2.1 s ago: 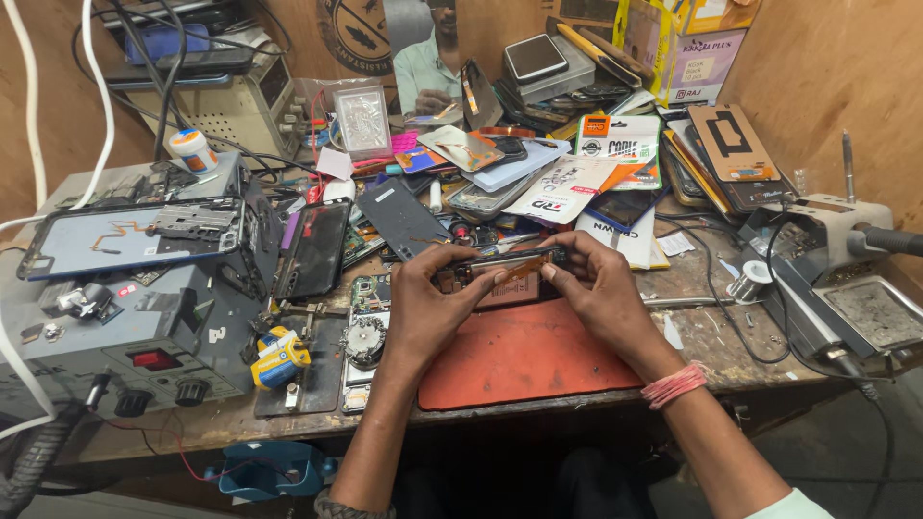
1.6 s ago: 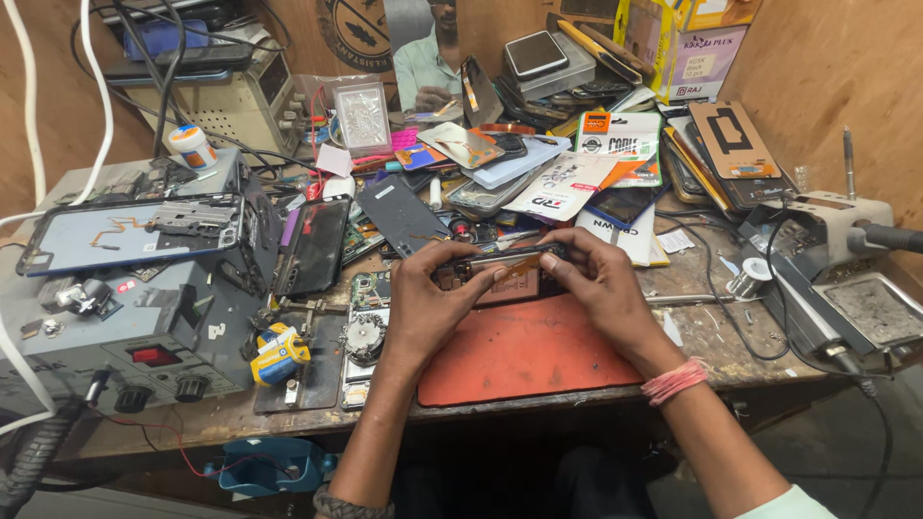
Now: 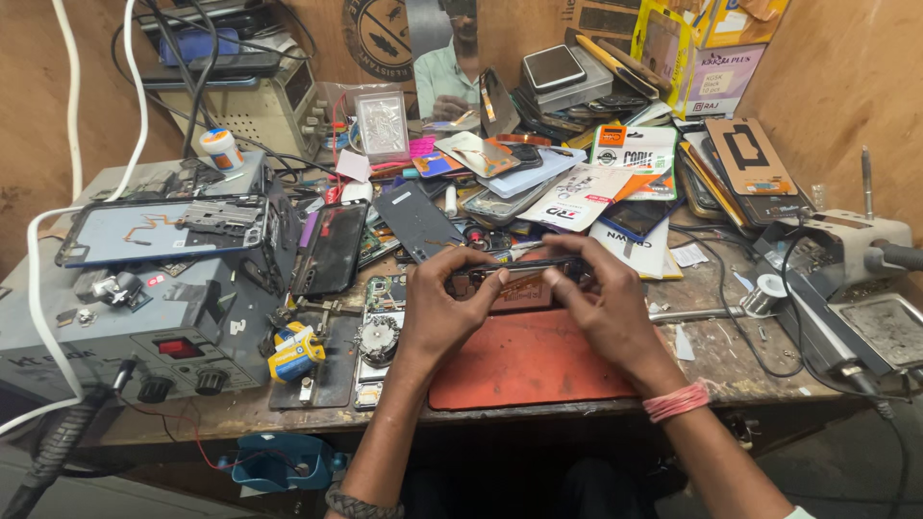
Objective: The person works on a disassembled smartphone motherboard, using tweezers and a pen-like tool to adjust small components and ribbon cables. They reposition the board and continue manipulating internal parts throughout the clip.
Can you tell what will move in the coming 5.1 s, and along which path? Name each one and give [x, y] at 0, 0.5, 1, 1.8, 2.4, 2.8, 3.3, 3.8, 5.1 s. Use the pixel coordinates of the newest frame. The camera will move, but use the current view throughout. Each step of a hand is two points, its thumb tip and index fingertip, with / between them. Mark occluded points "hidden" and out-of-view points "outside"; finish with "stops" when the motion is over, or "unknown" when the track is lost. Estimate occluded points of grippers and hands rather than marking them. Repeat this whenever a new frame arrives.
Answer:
opened smartphone with orange ribbon cable: [519, 283] [520, 282] [519, 283] [519, 279] [498, 291] [500, 298] [518, 319] [519, 328] [522, 327]
left hand: [505, 273]/[493, 264] [503, 278]/[492, 263] [470, 273]/[485, 260] [454, 260]/[476, 248] [444, 259]/[455, 255] [465, 264]/[466, 255] [495, 286]/[486, 288] [493, 284]/[485, 287] [489, 282]/[489, 279]
right hand: [550, 277]/[549, 247] [563, 273]/[545, 258] [567, 268]/[546, 255] [574, 259]/[559, 250] [564, 268]/[553, 249] [644, 263]/[635, 250] [603, 287]/[608, 274] [542, 253]/[537, 248] [650, 235]/[661, 234]

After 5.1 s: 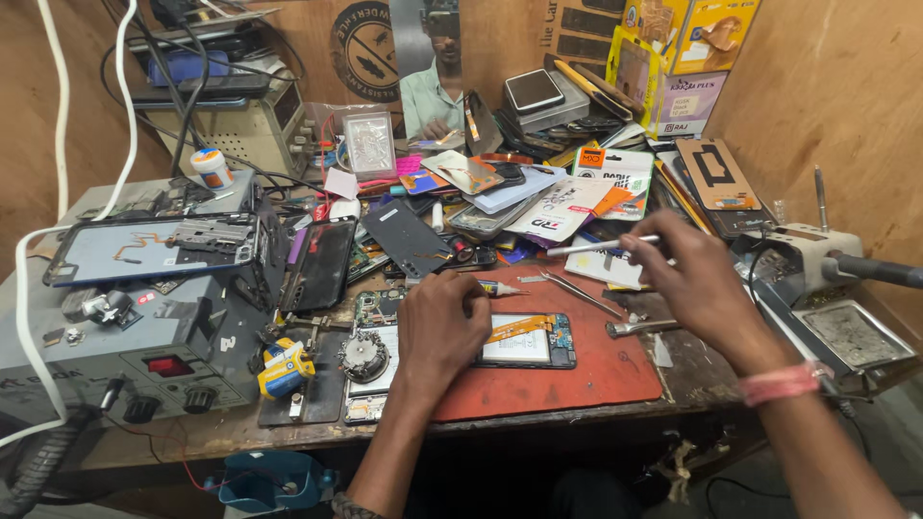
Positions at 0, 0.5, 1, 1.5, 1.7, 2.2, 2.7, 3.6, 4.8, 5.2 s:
silver pen-like precision knife: [601, 245] [631, 278] [627, 304] [637, 295] [647, 304] [648, 323] [633, 335] stops
left hand: [475, 297]/[475, 294] [515, 362]/[498, 300] [556, 373]/[534, 319] [553, 375]/[539, 321] [549, 372]/[542, 325] [551, 370]/[538, 320] stops
right hand: [626, 250]/[637, 249] [679, 254]/[656, 257] [665, 266]/[623, 278] [616, 294]/[596, 296] [589, 312]/[586, 309] [585, 330]/[594, 335] stops

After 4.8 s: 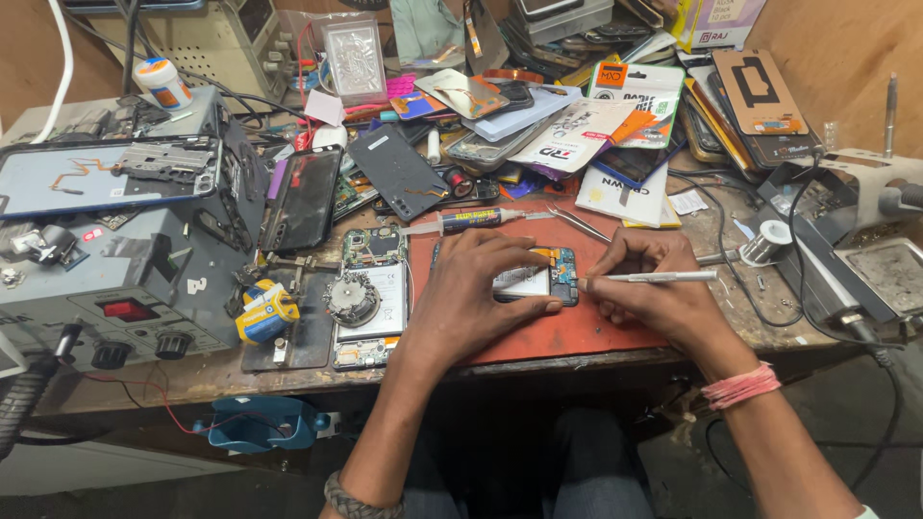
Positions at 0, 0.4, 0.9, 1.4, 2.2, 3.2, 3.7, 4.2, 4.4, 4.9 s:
right hand: [593, 283]/[603, 280] [593, 280]/[604, 280] [592, 280]/[603, 278] [592, 277]/[603, 278] [603, 256]/[604, 259] [590, 284]/[597, 283] [587, 291]/[600, 294] stops

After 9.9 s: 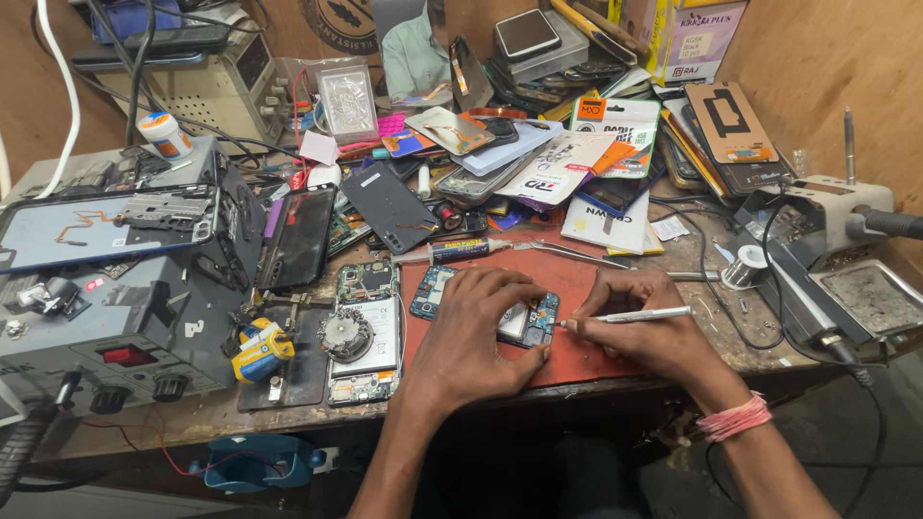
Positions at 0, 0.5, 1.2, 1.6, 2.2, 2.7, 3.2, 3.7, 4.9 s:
right hand: [579, 326]/[585, 326] [577, 323]/[586, 326] [576, 322]/[585, 324] [576, 326]/[583, 327] [586, 298]/[592, 304] [583, 301]/[590, 305] [585, 301]/[591, 304] [572, 312]/[581, 315] [571, 311]/[582, 312]

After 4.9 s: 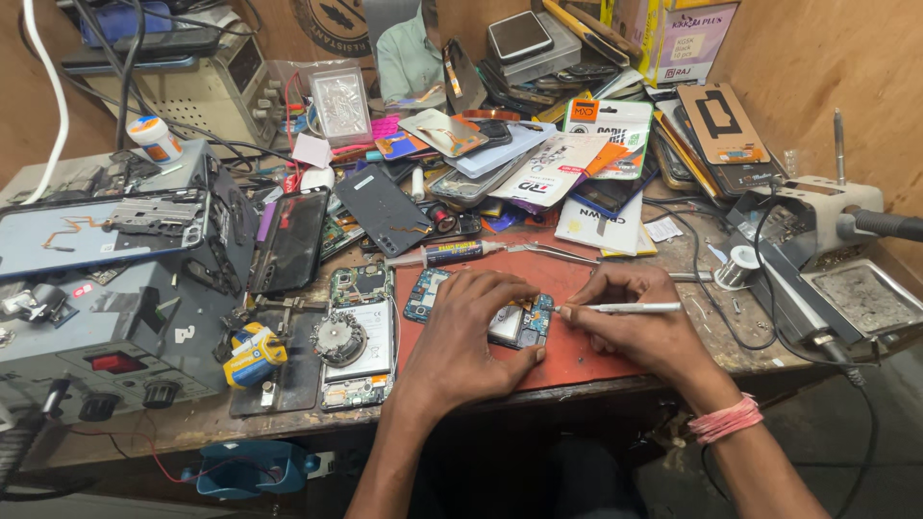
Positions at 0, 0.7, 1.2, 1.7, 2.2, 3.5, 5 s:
opened smartphone with orange ribbon cable: [479, 308] [479, 308] [479, 309] [479, 309] [478, 313] [495, 302] [515, 311]
silver pen-like precision knife: [619, 307] [622, 305] [619, 309] [619, 308] [623, 311] [623, 315] [548, 300]
left hand: [536, 357]/[532, 300] [537, 358]/[531, 301] [537, 357]/[531, 300] [538, 357]/[531, 300] [507, 346]/[499, 271] [499, 331]/[459, 253] [446, 297]/[459, 261]
right hand: [566, 313]/[576, 314] [572, 308]/[580, 310] [563, 315]/[575, 317] [568, 313]/[577, 315] [570, 315]/[579, 317] [570, 317]/[565, 303] [497, 306]/[499, 304]

